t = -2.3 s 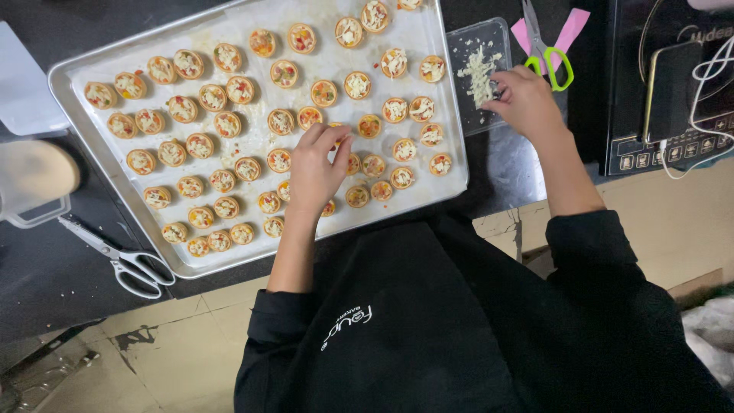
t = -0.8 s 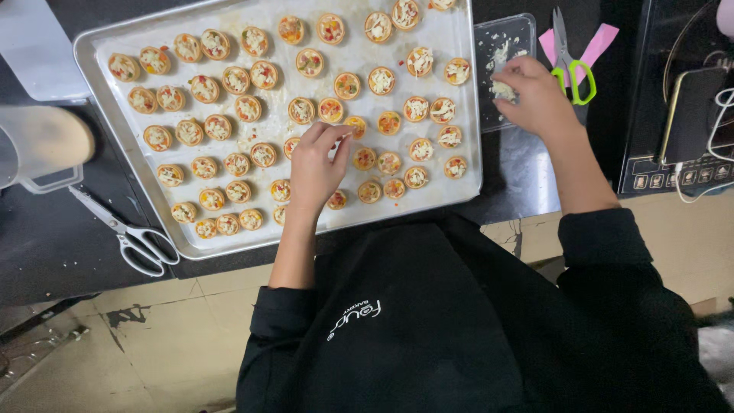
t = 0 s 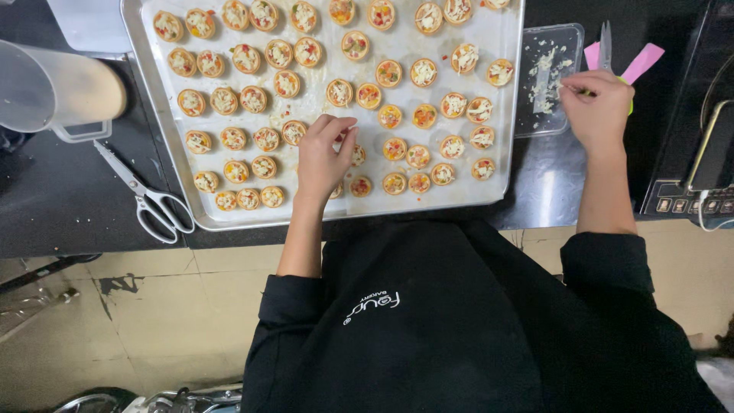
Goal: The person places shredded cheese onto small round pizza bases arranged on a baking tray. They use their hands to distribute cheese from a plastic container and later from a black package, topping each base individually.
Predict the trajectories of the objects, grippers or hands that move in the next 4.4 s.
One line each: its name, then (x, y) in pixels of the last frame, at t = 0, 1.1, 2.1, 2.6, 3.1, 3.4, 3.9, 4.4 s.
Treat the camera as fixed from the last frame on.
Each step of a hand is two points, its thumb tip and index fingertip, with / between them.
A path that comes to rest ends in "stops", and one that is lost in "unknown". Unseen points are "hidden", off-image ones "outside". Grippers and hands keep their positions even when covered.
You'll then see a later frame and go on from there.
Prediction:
left hand: (354, 130)/(353, 122) (361, 135)/(361, 127) (419, 124)/(425, 115) (422, 126)/(428, 118) (410, 130)/(415, 118) (410, 158)/(413, 149) (410, 149)/(418, 138) (395, 156)/(402, 144)
right hand: (565, 91)/(564, 82) (554, 99)/(555, 90) (435, 119)/(436, 112) (441, 116)/(442, 109) (438, 142)/(438, 135) (424, 152)/(420, 146) (433, 129)/(441, 120) (436, 136)/(439, 133)

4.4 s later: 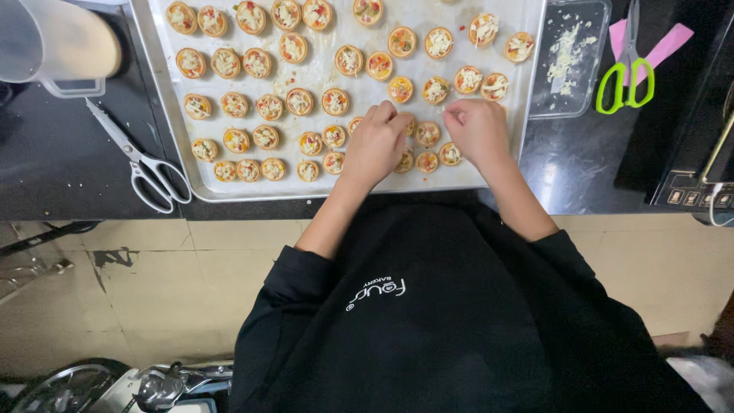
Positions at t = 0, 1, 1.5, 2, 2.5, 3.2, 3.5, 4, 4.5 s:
left hand: (401, 134)/(409, 122) (387, 152)/(390, 143) (383, 149)/(384, 141) (376, 148)/(378, 140) (377, 145)/(379, 138) (395, 129)/(397, 124) (398, 130)/(399, 123) (400, 133)/(404, 126) (391, 139)/(396, 129)
right hand: (445, 116)/(448, 113) (548, 91)/(568, 76) (538, 68)/(548, 49) (545, 87)/(543, 62) (561, 78)/(563, 68) (414, 122)/(404, 114) (415, 119)/(411, 111) (421, 119)/(411, 107) (439, 122)/(442, 107)

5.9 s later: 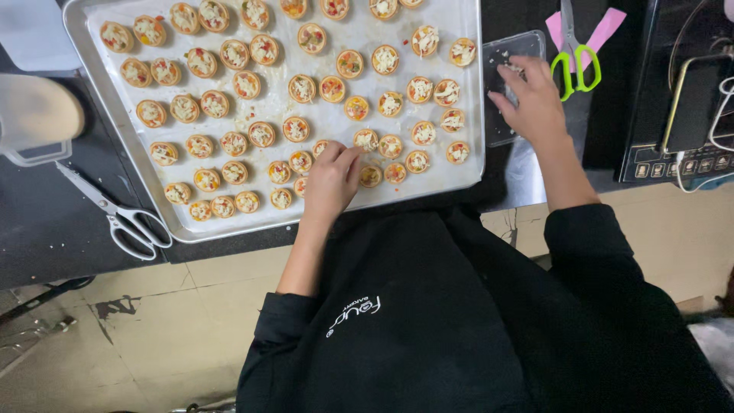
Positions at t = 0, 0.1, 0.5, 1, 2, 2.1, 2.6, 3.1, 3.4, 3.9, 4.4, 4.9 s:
clear plastic container lid: (514, 87) (515, 93) (518, 109) stops
left hand: (358, 160)/(360, 150) (359, 160)/(361, 150) (357, 161)/(358, 152) (355, 164)/(356, 154) (364, 174)/(365, 166) (367, 176)/(368, 169) (386, 176)/(390, 166) (393, 173)/(393, 169) (398, 171)/(398, 164) (381, 183)/(371, 154) (370, 175)/(362, 152) (383, 155)/(371, 150)
right hand: (494, 97)/(503, 75) (500, 94)/(505, 84) (505, 115)/(505, 108) (509, 129)/(511, 117) (442, 147)/(441, 141) (416, 163)/(414, 156) (410, 169)/(399, 161) (411, 163)/(408, 154) (409, 165)/(408, 157) (404, 172)/(405, 161) (393, 179)/(390, 163) (392, 173)/(394, 169)

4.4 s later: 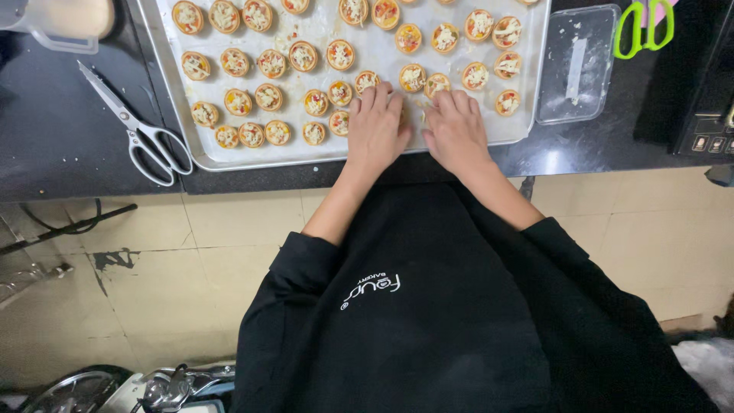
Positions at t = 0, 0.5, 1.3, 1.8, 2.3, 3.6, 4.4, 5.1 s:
clear plastic container lid: (577, 64) (577, 64) (577, 64) (577, 64) (577, 64) (367, 118) (97, 138) (55, 128)
green-handled scissors: (645, 19) (645, 19) (645, 19) (645, 19) (645, 19) outside (557, 16) (102, 141)
left hand: (403, 127)/(398, 99) (419, 108)/(406, 101) (434, 90)/(434, 85) (418, 96)/(421, 83) (381, 123)/(377, 113) (352, 152)/(352, 143) (123, 139)/(136, 135) (1, 77)/outside
right hand: (426, 135)/(425, 115) (425, 128)/(428, 125) (446, 87)/(448, 82) (475, 91)/(476, 82) (593, 77)/(600, 76) (622, 10)/outside outside (163, 135)/(153, 107)

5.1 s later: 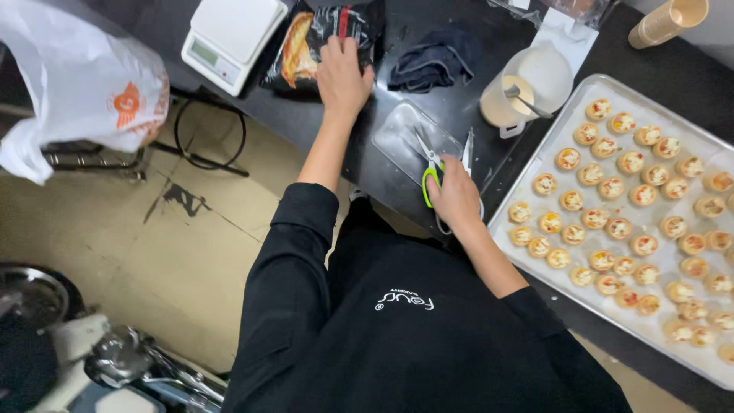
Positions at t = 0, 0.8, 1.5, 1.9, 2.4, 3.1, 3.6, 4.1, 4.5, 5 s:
green-handled scissors: (431, 164) (406, 77) stops
white-handled kitchen scissors: (468, 155) (468, 155) (468, 155) (468, 155) (468, 155) (468, 155) (468, 155) (468, 155) (471, 198) (472, 214)
black shredded mozzarella bag: (323, 48) (349, 67) (377, 98) (376, 91) (377, 94) (362, 64) (354, 65) (349, 70) (353, 65) (352, 64)
left hand: (367, 69)/(355, 50) (396, 95)/(388, 94) (354, 92)/(355, 93) (350, 89)/(352, 80) (354, 94)/(345, 81) (384, 101)/(374, 70) (361, 90)/(352, 91) (343, 58)/(325, 66) (352, 64)/(337, 72) (347, 59)/(336, 62)
right hand: (429, 177)/(443, 157) (408, 133)/(408, 126) (395, 125)/(404, 123) (384, 118)/(397, 106) (388, 127)/(391, 116) (391, 113)/(398, 96) (380, 90)/(380, 72) (454, 141)/(457, 137) (458, 222)/(483, 217) (455, 234)/(463, 232)

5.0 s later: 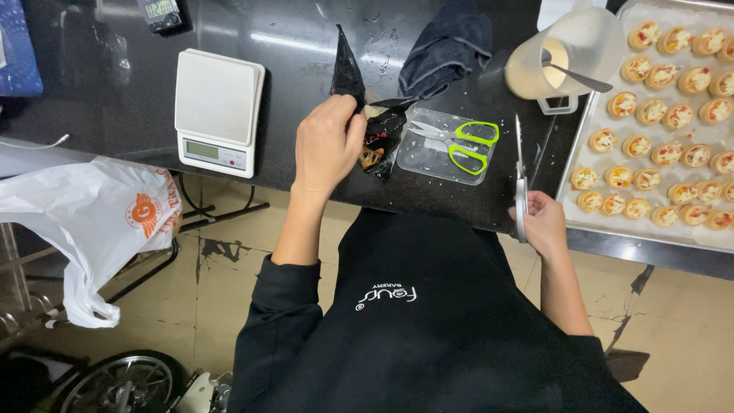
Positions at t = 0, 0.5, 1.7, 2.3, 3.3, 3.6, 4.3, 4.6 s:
white-handled kitchen scissors: (521, 184) (454, 174) (447, 132) (521, 164) (525, 156) stops
black shredded mozzarella bag: (367, 112) (382, 77) (391, 106) (392, 102) (420, 114) (429, 117) (437, 120) (418, 131)
left hand: (361, 110)/(351, 117) (409, 95)/(397, 103) (381, 122)/(376, 121) (384, 127)/(373, 129) (360, 115)/(339, 98) (368, 110)/(360, 97) (376, 105)/(385, 99) (347, 109)/(372, 98)
right hand: (509, 209)/(516, 203) (478, 173)/(438, 208) (464, 139)/(445, 174) (509, 188)/(530, 191) (399, 109)/(391, 102) (405, 116)/(398, 108) (408, 125)/(401, 118) (409, 130)/(402, 123)

